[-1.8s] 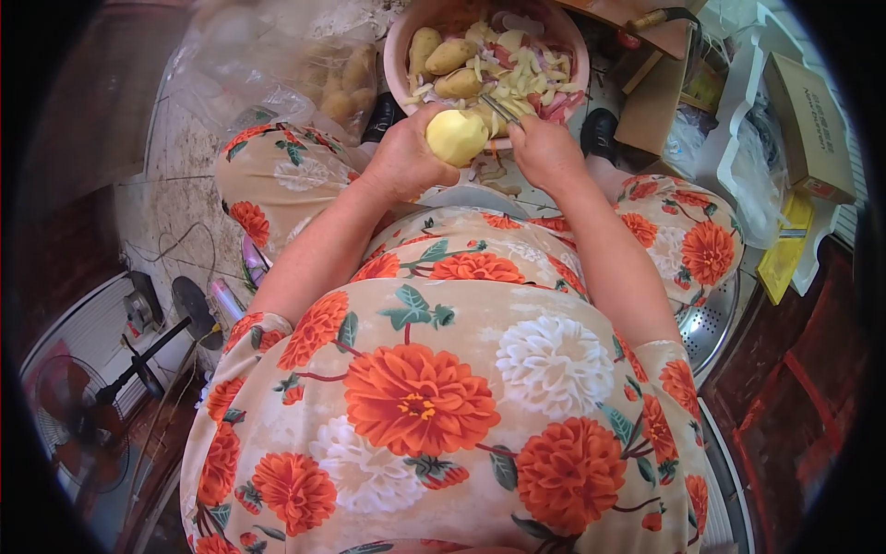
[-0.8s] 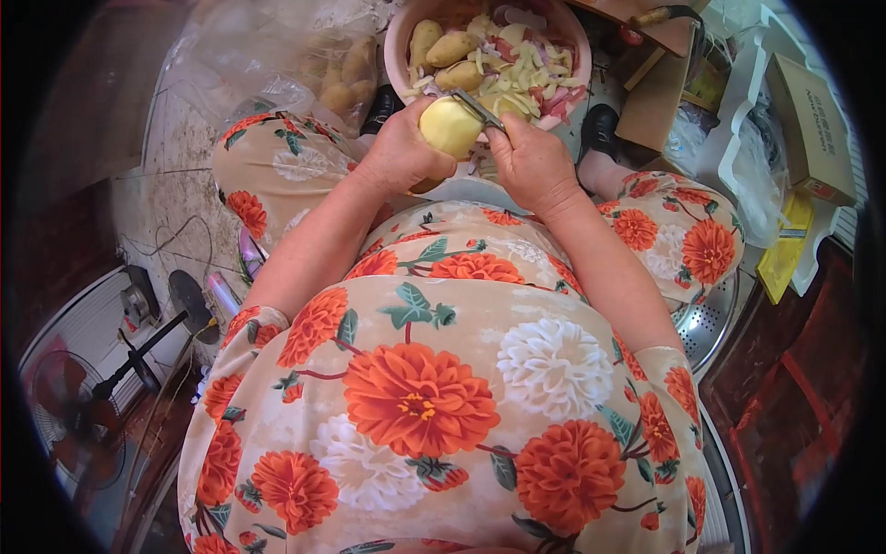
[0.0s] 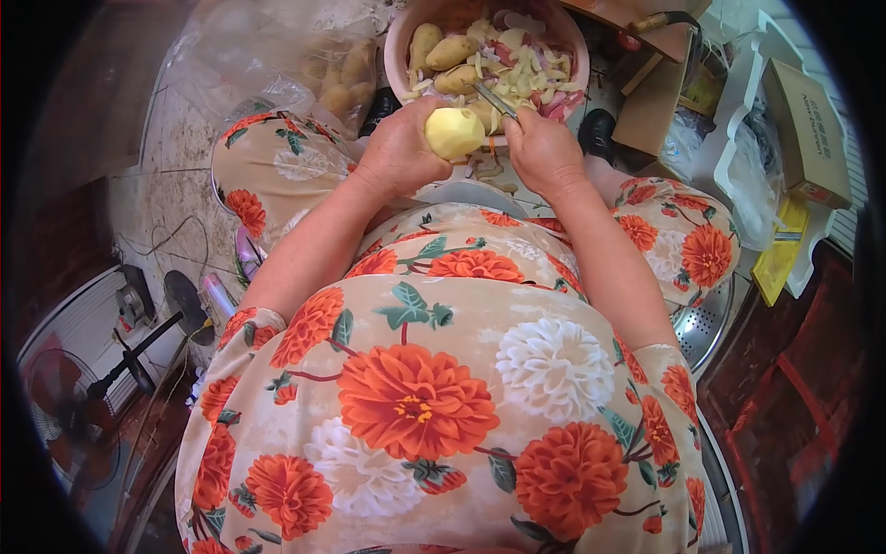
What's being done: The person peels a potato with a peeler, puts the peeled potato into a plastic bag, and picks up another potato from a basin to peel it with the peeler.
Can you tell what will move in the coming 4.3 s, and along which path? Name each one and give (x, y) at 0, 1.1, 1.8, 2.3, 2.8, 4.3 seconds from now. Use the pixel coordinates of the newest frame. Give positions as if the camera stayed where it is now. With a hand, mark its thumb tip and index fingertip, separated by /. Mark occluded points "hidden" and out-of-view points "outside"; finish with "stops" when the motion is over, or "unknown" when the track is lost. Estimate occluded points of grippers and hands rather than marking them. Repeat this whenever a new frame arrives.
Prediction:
large peeled potato: (454, 133) (451, 118) (460, 127) (439, 146) (441, 140) (438, 130)
metal vegetable peeler: (496, 101) (511, 97) (516, 79) (473, 111) (478, 109) (489, 89)
left hand: (450, 165)/(451, 115) (462, 160)/(457, 103) (477, 120)/(467, 76) (470, 143)/(453, 100) (465, 126)/(453, 97) (439, 113)/(457, 104)
right hand: (507, 123)/(522, 130) (508, 116)/(511, 127) (492, 88)/(482, 80) (490, 130)/(503, 131) (491, 132)/(504, 133) (497, 112)/(506, 117)

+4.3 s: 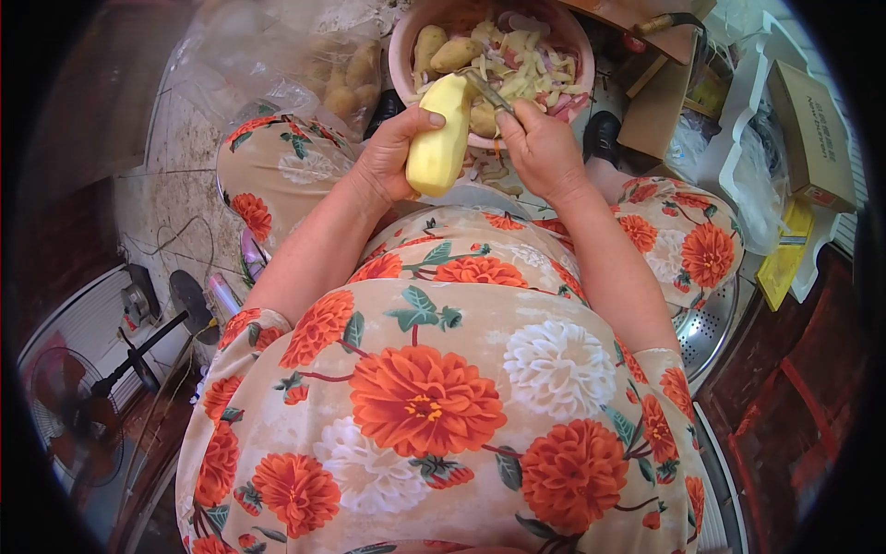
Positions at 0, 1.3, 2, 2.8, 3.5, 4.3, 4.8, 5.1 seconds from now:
metal vegetable peeler: (491, 94) (476, 103) (468, 118) (508, 83) (478, 101) (502, 99) (472, 108) (506, 78)
left hand: (440, 118)/(459, 109) (445, 124)/(469, 124) (452, 128)/(461, 104) (452, 148)/(465, 107) (447, 117)/(460, 100) (443, 128)/(470, 114) (423, 106)/(452, 100) (425, 109)/(466, 113)
right hand: (499, 117)/(508, 121) (491, 124)/(505, 127) (486, 139)/(496, 139) (517, 101)/(528, 113) (494, 125)/(504, 130) (511, 114)/(523, 124) (488, 132)/(501, 139) (512, 101)/(522, 110)

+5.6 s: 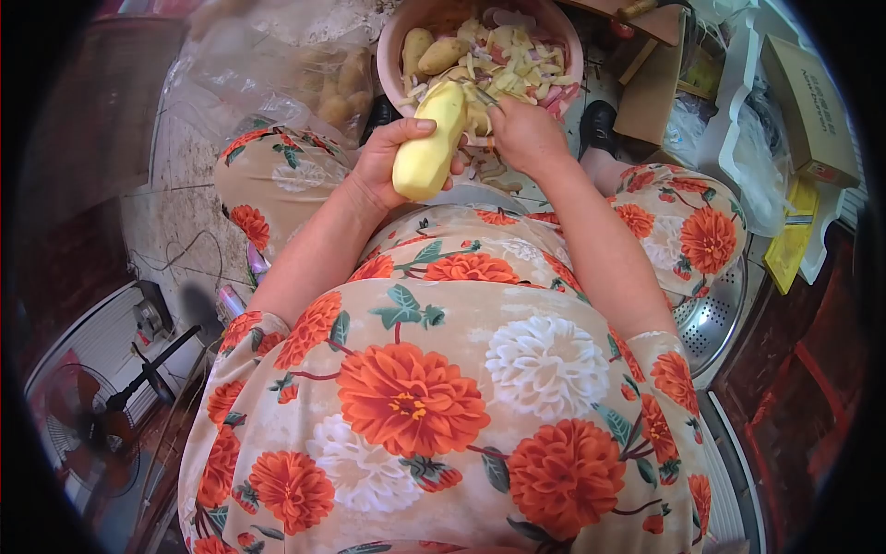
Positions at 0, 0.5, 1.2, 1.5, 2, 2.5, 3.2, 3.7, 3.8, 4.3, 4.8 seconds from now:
large peeled potato: (429, 140) (427, 136) (431, 146) (428, 136) (425, 143) (423, 138) (433, 137) (426, 120) (432, 121) (436, 131) (438, 131)
metal vegetable peeler: (480, 94) (450, 117) (476, 94) (476, 90) (482, 81) (482, 77) (465, 91) (485, 83) (472, 94) (464, 110) (471, 110)
left hand: (425, 122)/(458, 123) (428, 122)/(451, 119) (456, 153)/(454, 121) (442, 130)/(450, 105) (430, 139)/(450, 113) (425, 131)/(449, 109) (445, 153)/(453, 110) (433, 150)/(435, 100) (434, 150)/(432, 104) (441, 158)/(440, 116) (424, 150)/(432, 110)
right hand: (491, 111)/(504, 118) (471, 136)/(485, 140) (489, 115)/(504, 121) (485, 112)/(499, 118) (492, 102)/(502, 107) (493, 101)/(503, 106) (481, 115)/(493, 121) (494, 105)/(507, 114) (484, 119)/(497, 124) (483, 128)/(495, 132) (486, 130)/(499, 134)

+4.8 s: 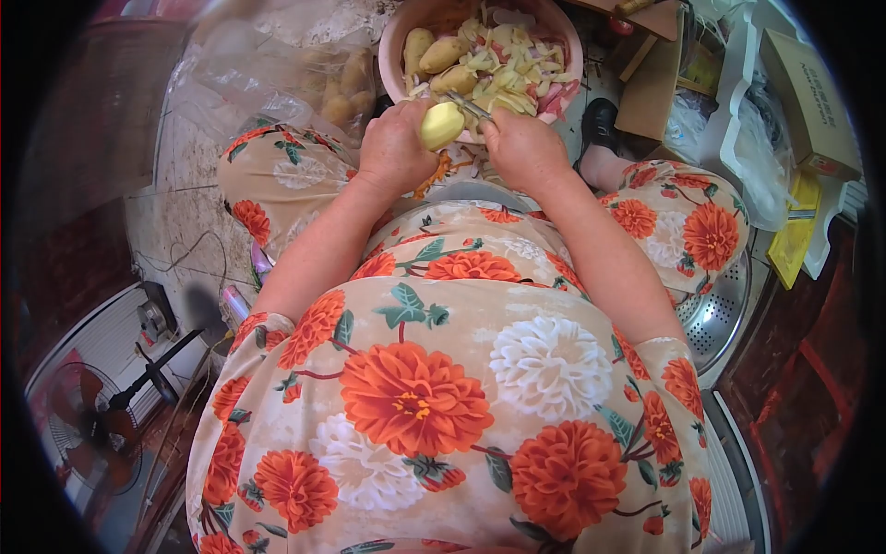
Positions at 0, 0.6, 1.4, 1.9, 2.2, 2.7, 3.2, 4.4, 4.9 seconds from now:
metal vegetable peeler: (471, 107) (491, 105) (467, 104) (491, 89) (468, 111) (488, 85) (484, 87) (478, 94) (493, 89)
left hand: (424, 147)/(433, 108) (446, 151)/(450, 103) (444, 152)/(437, 105) (449, 148)/(446, 107) (445, 149)/(442, 108) (445, 153)/(443, 111) (439, 156)/(438, 109) (447, 155)/(442, 115) (440, 158)/(443, 112)
right hand: (486, 126)/(500, 130) (500, 122)/(512, 129) (479, 126)/(493, 127) (497, 109)/(512, 115) (477, 131)/(491, 132) (498, 109)/(511, 114) (493, 108)/(508, 115) (489, 117)/(505, 120) (498, 109)/(512, 113)

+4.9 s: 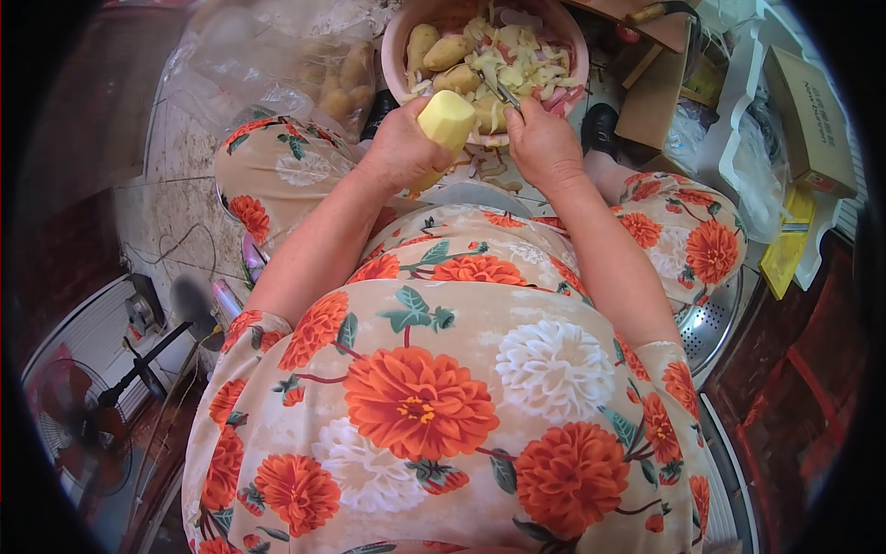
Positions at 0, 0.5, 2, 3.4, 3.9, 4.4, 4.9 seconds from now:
metal vegetable peeler: (505, 93) (502, 88) (490, 111) (467, 34) (450, 111) (454, 111) (466, 96)
smaller oval potato: (447, 53) (447, 53) (447, 53) (461, 84) (446, 98) (444, 111) (447, 113)
left hand: (449, 163)/(453, 114) (451, 163)/(460, 114) (189, 78)/(197, 73) (400, 64)/(446, 54) (440, 120)/(439, 75) (447, 130)/(435, 82) (457, 129)/(448, 85)
right hand: (509, 114)/(522, 119) (512, 111)/(522, 120) (487, 135)/(499, 139) (455, 103)/(457, 50) (474, 137)/(479, 119) (474, 130)/(480, 112) (488, 117)/(494, 105)

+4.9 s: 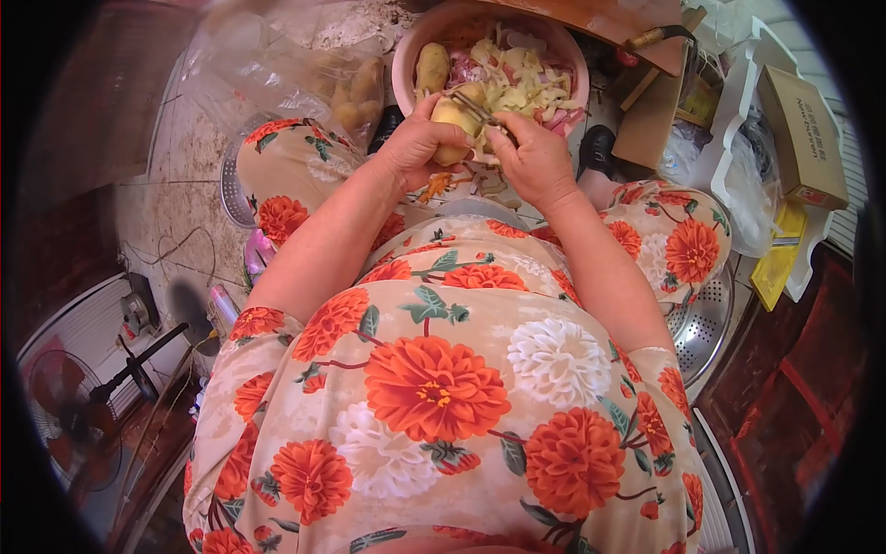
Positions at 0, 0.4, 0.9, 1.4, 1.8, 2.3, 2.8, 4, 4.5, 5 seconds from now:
metal vegetable peeler: (476, 111) (497, 93) (496, 99) (510, 99) (483, 115) (469, 135) (515, 111) (496, 120) (469, 138) (497, 124)
smaller oval potato: (453, 130) (454, 134) (453, 136) (453, 132) (459, 136) (459, 141) (462, 135) (463, 146) stops
left hand: (467, 139)/(459, 101) (468, 149)/(463, 106) (469, 161)/(460, 110) (468, 162)/(457, 111) (469, 172)/(459, 122) (474, 166)/(447, 119) (476, 162)/(461, 123) (477, 159)/(476, 123) (473, 167)/(456, 122) (479, 164)/(464, 121)
right hand: (496, 130)/(500, 120) (512, 112)/(517, 110) (512, 119)/(520, 121) (519, 115)/(527, 117) (499, 133)/(504, 128) (485, 153)/(494, 153) (519, 126)/(527, 126) (506, 137)/(515, 132) (488, 157)/(494, 151) (506, 137)/(514, 134)

